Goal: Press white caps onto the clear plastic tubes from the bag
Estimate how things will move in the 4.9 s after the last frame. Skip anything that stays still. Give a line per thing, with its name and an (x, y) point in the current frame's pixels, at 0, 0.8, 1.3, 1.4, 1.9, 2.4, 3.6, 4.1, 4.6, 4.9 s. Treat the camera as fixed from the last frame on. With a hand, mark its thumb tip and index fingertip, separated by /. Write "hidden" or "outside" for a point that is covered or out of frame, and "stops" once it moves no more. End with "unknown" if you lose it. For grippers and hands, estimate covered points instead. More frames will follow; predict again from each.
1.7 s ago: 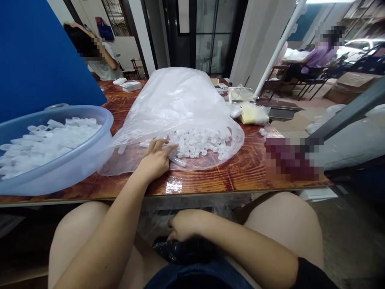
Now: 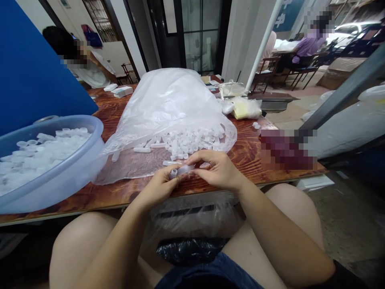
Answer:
clear plastic tube: (184, 169) (184, 171) (186, 171) (186, 171) (187, 169) (189, 161) (187, 166) hidden hidden hidden
clear plastic tube: (173, 173) (176, 172) (177, 172) (177, 173) (177, 172) (170, 167) (163, 169) (128, 157) (143, 161) (158, 161)
clear plastic tube: hidden hidden hidden hidden hidden (166, 175) (158, 178) (121, 164) (138, 167) (152, 167)
left hand: (188, 173)/(188, 176) (190, 178)/(183, 183) (190, 177)/(188, 181) (190, 177)/(188, 181) (189, 175)/(192, 174) (176, 162)/(178, 167) (180, 172)/(175, 172) (141, 155)/(152, 154) (158, 162)/(159, 159) (168, 162)/(174, 158)
right hand: (194, 169)/(187, 166) (188, 168)/(193, 171) (190, 173)/(188, 155) (191, 173)/(188, 166) (193, 165)/(192, 167) (205, 161)/(196, 156) (196, 154)/(196, 162) (175, 206)/(182, 213) (167, 240)/(173, 228) (197, 154)/(201, 148)

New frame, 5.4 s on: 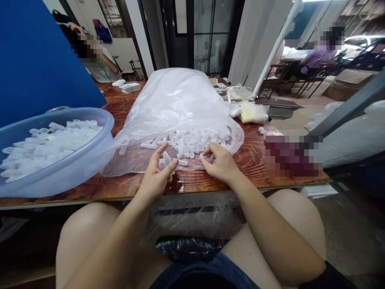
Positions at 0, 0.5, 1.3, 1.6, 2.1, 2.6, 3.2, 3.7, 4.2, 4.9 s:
clear plastic tube: (167, 159) (177, 165) (183, 165) (187, 171) (184, 167) (190, 169) (205, 168) hidden hidden hidden
clear plastic tube: (161, 165) (159, 163) (161, 164) (166, 170) (165, 175) (166, 173) (181, 183) (156, 161) (159, 155) (194, 173)
left hand: (180, 161)/(169, 145) (173, 151)/(169, 161) (175, 152)/(170, 164) (183, 162)/(174, 164) (173, 153)/(173, 176) (180, 172)/(177, 177) (194, 185)/(186, 188) (158, 150)/(156, 155) (165, 153)/(166, 155) (198, 175)/(198, 169)
right hand: (204, 158)/(206, 157) (188, 169)/(182, 168) (188, 169)/(194, 152) (189, 164)/(186, 175) (201, 174)/(193, 166) (201, 168)/(198, 165) (217, 148)/(209, 158) (169, 216)/(170, 222) (165, 235)/(167, 226) (217, 150)/(214, 150)

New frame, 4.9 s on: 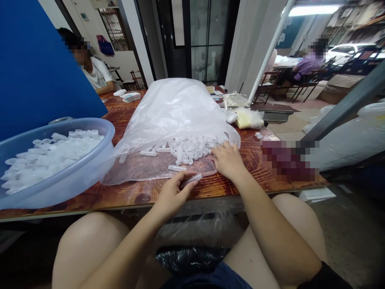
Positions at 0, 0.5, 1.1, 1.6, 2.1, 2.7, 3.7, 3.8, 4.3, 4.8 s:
clear plastic tube: (193, 180) (184, 171) (187, 176) (190, 174) (187, 170) (192, 175) hidden hidden hidden hidden
left hand: (197, 181)/(197, 175) (183, 168)/(178, 175) (184, 170)/(180, 178) (184, 170)/(180, 177) (178, 171)/(179, 174) (183, 178)/(182, 193) (144, 159)/(147, 151) (143, 158)/(145, 152) (144, 160)/(144, 153) (170, 166)/(170, 161)
right hand: (215, 156)/(212, 156) (191, 169)/(193, 165) (193, 171)/(193, 154) (190, 173)/(191, 169) (194, 169)/(193, 167) (202, 164)/(199, 166) (174, 230)/(180, 225) (169, 247)/(176, 236) (209, 155)/(207, 151) (202, 155)/(201, 153)

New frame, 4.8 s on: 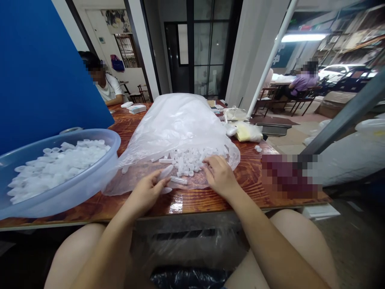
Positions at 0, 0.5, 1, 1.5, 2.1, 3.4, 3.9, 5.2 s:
clear plastic tube: (166, 172) (179, 180) (190, 184) (189, 190) (188, 188) (202, 189) hidden hidden
clear plastic tube: hidden hidden (183, 205) (182, 209) (182, 204) (176, 227) (149, 182) (169, 177)
left hand: (172, 177)/(172, 172) (188, 185)/(189, 181) (195, 191)/(196, 190) (193, 195)/(197, 193) (189, 192)/(191, 188) (193, 211)/(179, 214) (151, 165)/(153, 172) (175, 176)/(171, 175)
right hand: (203, 167)/(202, 164) (189, 180)/(192, 177) (198, 184)/(194, 176) (196, 187)/(196, 186) (193, 183)/(196, 190) (209, 176)/(205, 180) (170, 240)/(173, 247) (192, 174)/(190, 174)

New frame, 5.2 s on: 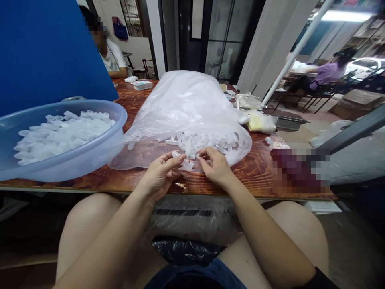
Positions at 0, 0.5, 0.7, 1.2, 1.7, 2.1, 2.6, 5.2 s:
clear plastic tube: (178, 157) (188, 165) (189, 167) (190, 173) (188, 173) (189, 172) (192, 169) hidden
left hand: (185, 157)/(180, 155) (185, 159)/(184, 159) (186, 160)/(180, 168) (186, 166)/(179, 172) (184, 164)/(179, 172) (189, 176)/(183, 178) (184, 159)/(178, 176) unknown
right hand: (200, 158)/(198, 158) (195, 168)/(195, 160) (195, 170)/(194, 167) (193, 168)/(194, 149) (191, 176)/(190, 171) (193, 170)/(193, 173) (201, 177)/(197, 167) (201, 160)/(194, 158)

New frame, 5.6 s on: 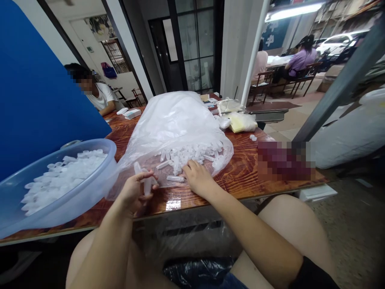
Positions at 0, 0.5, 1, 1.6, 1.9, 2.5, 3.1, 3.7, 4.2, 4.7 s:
clear plastic tube: (147, 185) (154, 184) (155, 186) (163, 183) (162, 183) (171, 177) (173, 183) (181, 184) (185, 188) (193, 186)
clear plastic tube: (138, 169) (135, 181) (132, 189) (135, 190) (134, 190) (141, 182) (141, 189) (155, 202) (181, 220) (144, 196)
left hand: (154, 174)/(152, 175) (149, 170)/(152, 174) (148, 175)/(152, 179) (148, 176)/(153, 179) (148, 175)/(152, 180) (158, 171)/(164, 181) (163, 184)/(167, 187) (177, 192)/(177, 198) (182, 201)/(185, 198) (165, 190)/(170, 201)
right hand: (185, 174)/(184, 173) (166, 193)/(165, 191) (166, 193)/(160, 192) (167, 188)/(167, 176) (169, 189)/(169, 170) (180, 181)/(176, 174) (180, 183)/(178, 181) (187, 173)/(185, 175) (187, 173)/(196, 184) (194, 166)/(192, 174)

